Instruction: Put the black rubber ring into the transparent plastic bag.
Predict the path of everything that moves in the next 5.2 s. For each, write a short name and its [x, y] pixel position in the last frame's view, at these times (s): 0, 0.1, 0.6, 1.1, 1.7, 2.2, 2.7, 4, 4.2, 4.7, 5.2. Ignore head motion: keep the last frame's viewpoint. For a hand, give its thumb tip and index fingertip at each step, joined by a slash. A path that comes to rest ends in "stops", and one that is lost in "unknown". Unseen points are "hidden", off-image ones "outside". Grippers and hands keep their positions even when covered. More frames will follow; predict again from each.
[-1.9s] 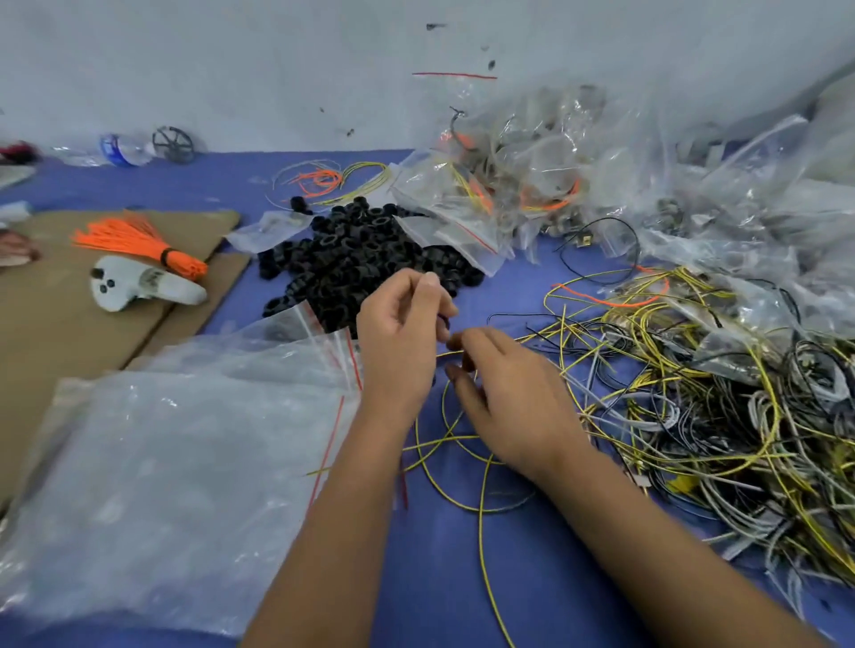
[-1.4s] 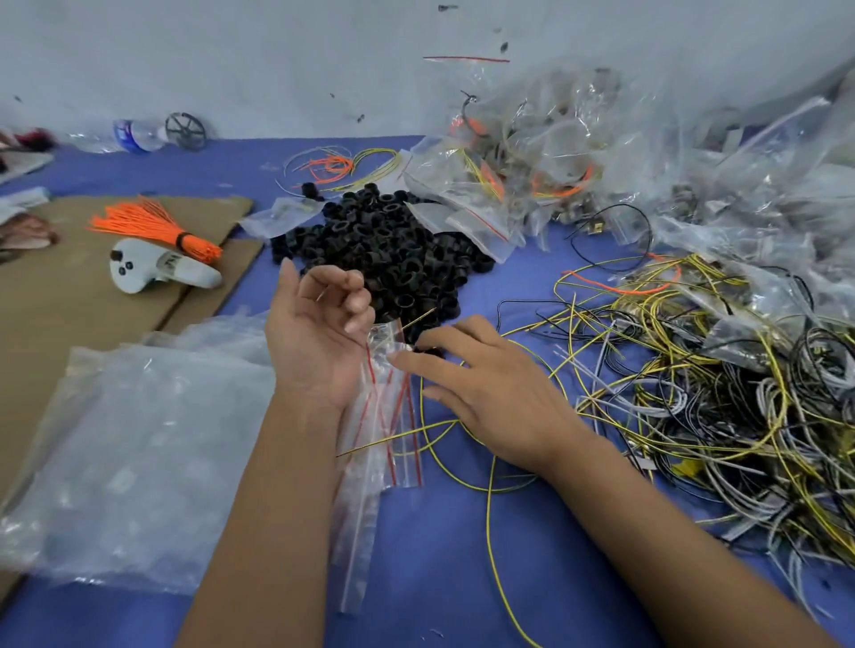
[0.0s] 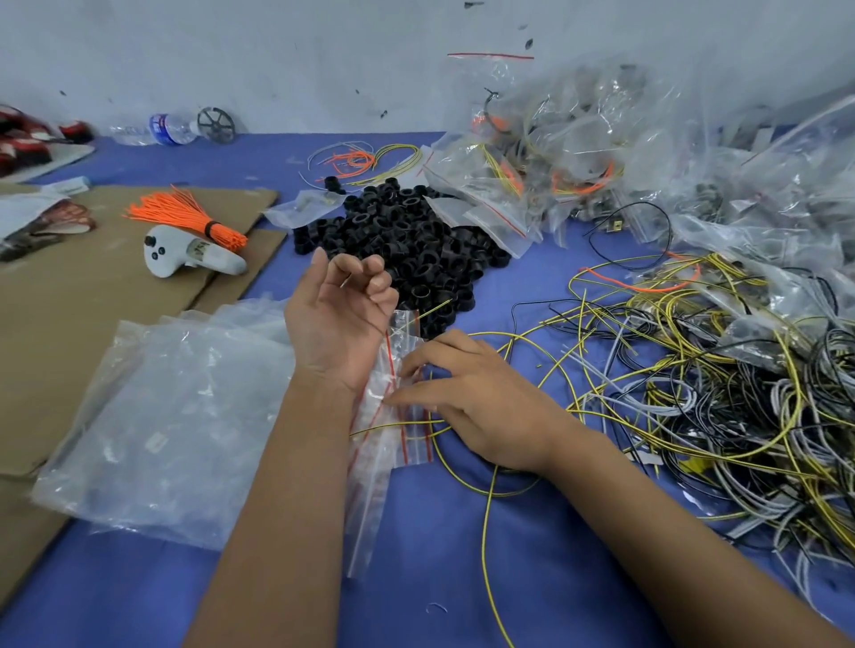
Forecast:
transparent zip bag: hidden hidden [288, 427] [379, 407] [442, 276] [444, 275] [458, 243] [536, 309] [531, 312] [566, 321] [529, 327]
black wire coil: hidden hidden hidden hidden hidden hidden hidden hidden hidden [846, 334] [747, 281]
left hand: [334, 251]/[362, 274] [334, 253]/[361, 276] [372, 255]/[389, 276] [366, 238]/[392, 261] [556, 351]/[531, 334] [512, 324]/[509, 341] [543, 209]/[508, 231] [558, 258]/[532, 272] [623, 296]/[597, 306] [574, 294]/[570, 292] [618, 316]/[593, 329]
right hand: [438, 389]/[390, 393] [432, 389]/[395, 398] [427, 398]/[412, 385] [449, 326]/[446, 332] [545, 315]/[534, 331] [540, 325]/[534, 341] [561, 284]/[578, 263] [624, 297]/[610, 289] [777, 280]/[741, 273] outside [782, 250]/[783, 262]

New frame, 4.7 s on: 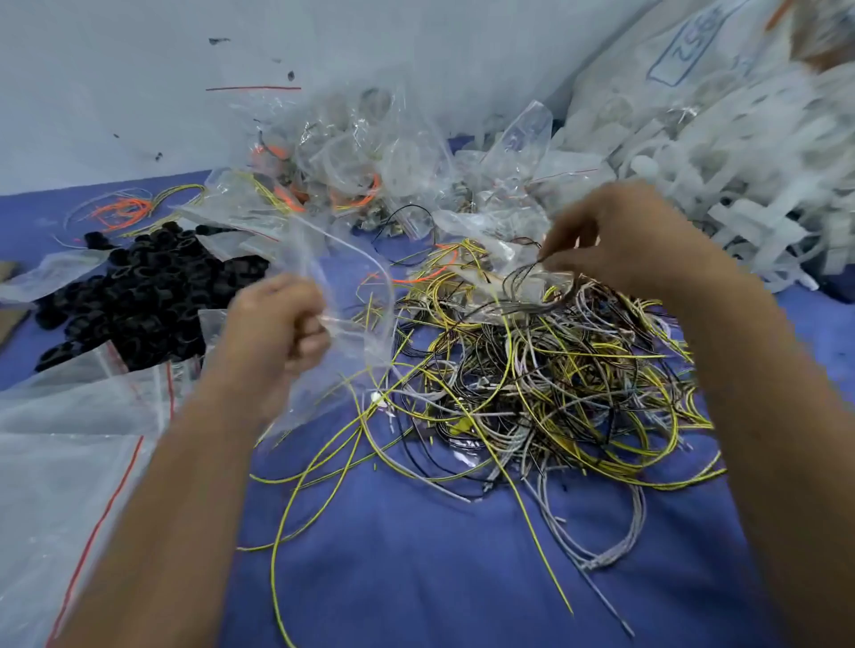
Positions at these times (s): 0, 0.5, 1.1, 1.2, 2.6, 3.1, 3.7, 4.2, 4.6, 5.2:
transparent zip bag: [314, 334] [284, 350] [270, 363] [256, 353] [333, 330] [326, 335] [306, 339] [310, 336] [294, 338] [292, 345]
black wire coil: [537, 287] [442, 264] [380, 308] [375, 313] [321, 337] [315, 339] [293, 336] [289, 337] [285, 338] hidden
gray wire coil: hidden hidden hidden hidden hidden hidden [471, 226] [461, 270] [416, 297] hidden
left hand: [322, 306]/[301, 307] [371, 316]/[352, 334] [351, 292]/[354, 303] [348, 289]/[359, 295] [454, 293]/[446, 295] [413, 295]/[415, 310] [378, 293]/[377, 296] [348, 297]/[350, 299] [376, 286]/[378, 294] [363, 280]/[363, 294]
right hand: [547, 265]/[545, 259] [461, 232]/[465, 242] [393, 280]/[394, 284] [382, 286]/[389, 295] [505, 251]/[534, 264] [554, 207]/[555, 228] [479, 207]/[472, 207] [472, 239]/[464, 248] [419, 277]/[412, 278] [382, 317]/[380, 330]

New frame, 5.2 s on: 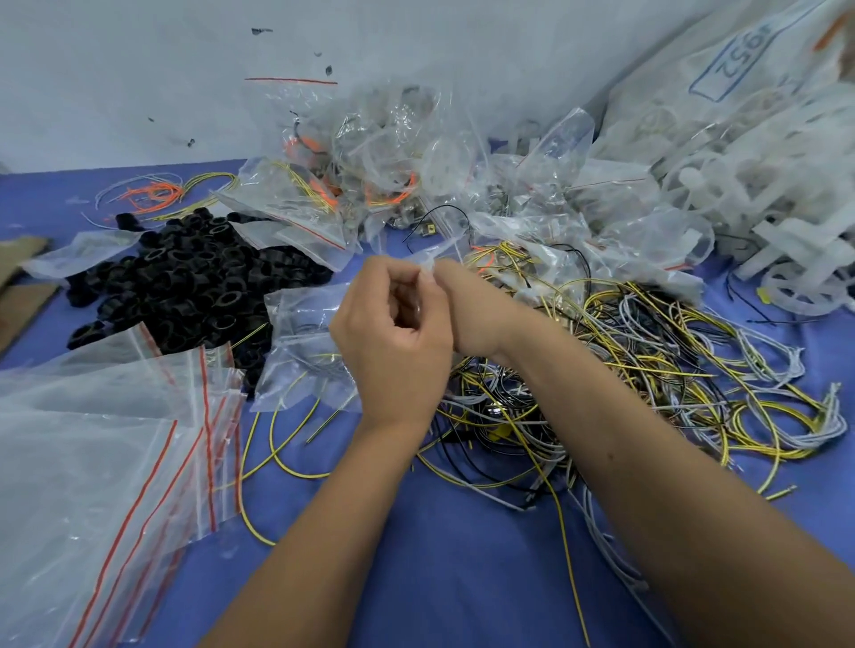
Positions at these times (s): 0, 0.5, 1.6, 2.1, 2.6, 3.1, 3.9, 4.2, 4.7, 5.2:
transparent zip bag: [354, 334] [369, 328] [360, 332] [356, 335] [357, 342] [357, 342] [357, 342] [357, 342] [362, 357] [363, 333]
yellow wire coil: hidden hidden [503, 222] [519, 190] [510, 249] [582, 185] [522, 166] [524, 170] [597, 101] [492, 224]
left hand: [417, 274]/[415, 289] [355, 302]/[364, 303] [398, 291]/[400, 301] [394, 295]/[398, 301] [446, 263]/[430, 208] [476, 195]/[475, 213] [489, 216]/[505, 206] [467, 214]/[471, 191] [416, 329]/[409, 319] [415, 262]/[410, 280]
right hand: [425, 314]/[425, 326] [543, 247]/[528, 246] [515, 221]/[519, 224] [549, 187]/[544, 191] [524, 226]/[514, 240] [620, 188]/[614, 190] [542, 200]/[532, 208] [550, 185]/[543, 201] [595, 133]/[598, 145] [529, 202]/[527, 217]

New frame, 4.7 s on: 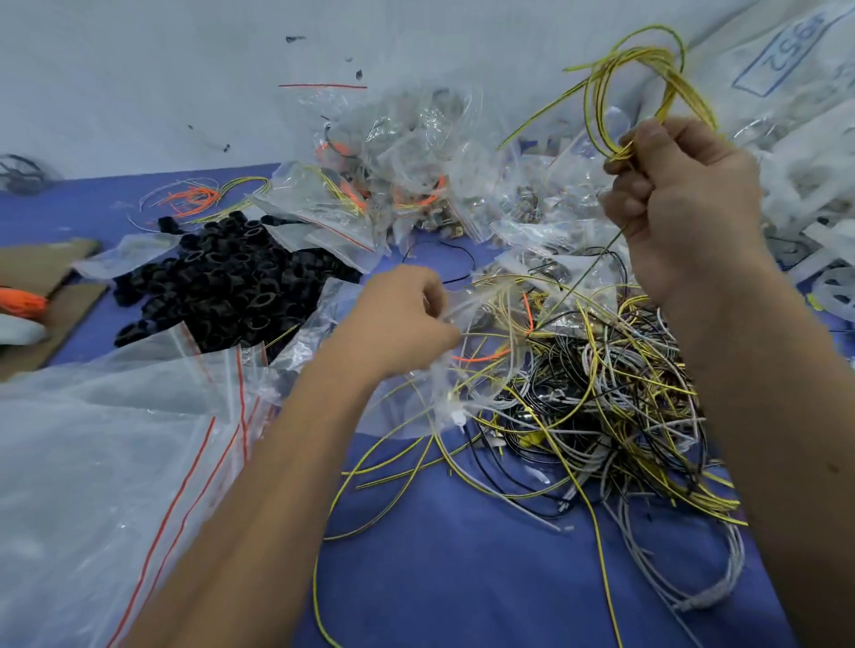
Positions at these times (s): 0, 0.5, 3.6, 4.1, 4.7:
transparent zip bag: [394, 361] [396, 337] [401, 327] [405, 351] [407, 361]
yellow wire coil: [639, 100] [526, 227] hidden [308, 368] [346, 357]
left hand: [445, 332]/[438, 323] [445, 265]/[440, 283] [359, 266]/[367, 306] [401, 311]/[383, 319] [245, 287]/[252, 278]
right hand: [636, 133]/[640, 146] [564, 205]/[562, 220] [425, 322]/[421, 329] [455, 313]/[437, 337] [329, 271]/[305, 274]

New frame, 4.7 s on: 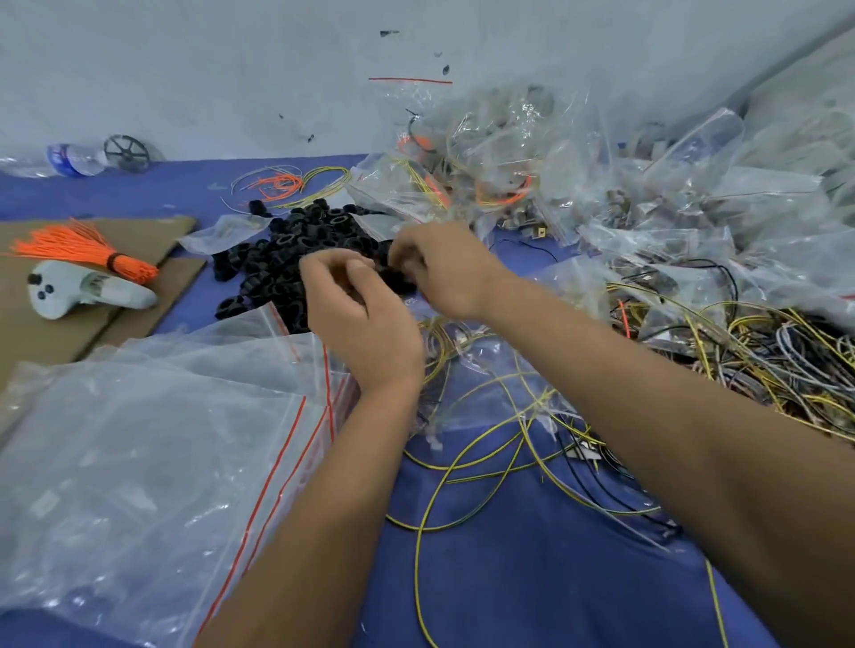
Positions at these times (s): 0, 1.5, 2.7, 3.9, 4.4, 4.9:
transparent zip bag: [488, 361] [481, 366] [472, 368] [460, 367] [467, 366] [484, 342]
black rubber ring: [387, 254] [577, 302] hidden hidden hidden hidden
small bag of metal parts: hidden hidden [628, 280] [626, 275] [610, 280] [585, 295]
left hand: [349, 273]/[357, 265] [528, 276]/[526, 284] [556, 289]/[538, 307] [533, 292]/[532, 310] [552, 266]/[541, 299] [619, 237]/[601, 265]
right hand: [421, 264]/[394, 265] [570, 320]/[580, 292] [644, 255]/[619, 251] [656, 254]/[658, 241] [606, 288]/[618, 260] [568, 291]/[552, 289]

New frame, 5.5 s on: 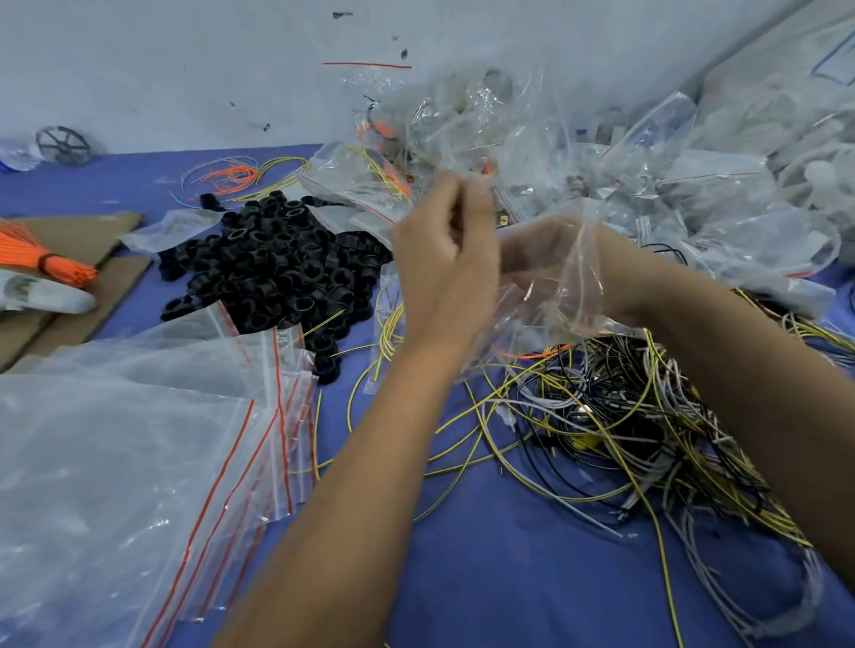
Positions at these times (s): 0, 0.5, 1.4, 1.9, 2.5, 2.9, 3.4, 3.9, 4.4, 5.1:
transparent zip bag: [488, 301] [462, 302] [430, 320] [430, 320] [430, 320] [430, 320] [432, 320] [471, 306] [466, 313] [503, 308]
yellow wire coil: [397, 334] [373, 325] [382, 313] [382, 313] [382, 313] [382, 313] [389, 321] [414, 317] [410, 318] [435, 312]
small bag of metal parts: [514, 301] [470, 302] [435, 340] [435, 340] [435, 340] [435, 340] [432, 322] [454, 313] [448, 324] [481, 309]
white plastic wheel: hidden hidden hidden outside outside [802, 218] [572, 286] hidden hidden [564, 312]
left hand: [471, 176]/[477, 230] [425, 227]/[438, 256] [704, 241]/[691, 273] outside outside [586, 277]/[568, 242] [545, 224]/[540, 246] [605, 225]/[594, 235] [561, 212]/[549, 265] [761, 228]/[744, 278]
right hand: [510, 321]/[485, 293] [497, 323]/[478, 332] [824, 256]/[794, 257] outside outside [846, 215]/[836, 192] [599, 268]/[604, 271] [535, 311]/[512, 292] [536, 328]/[520, 327] outside

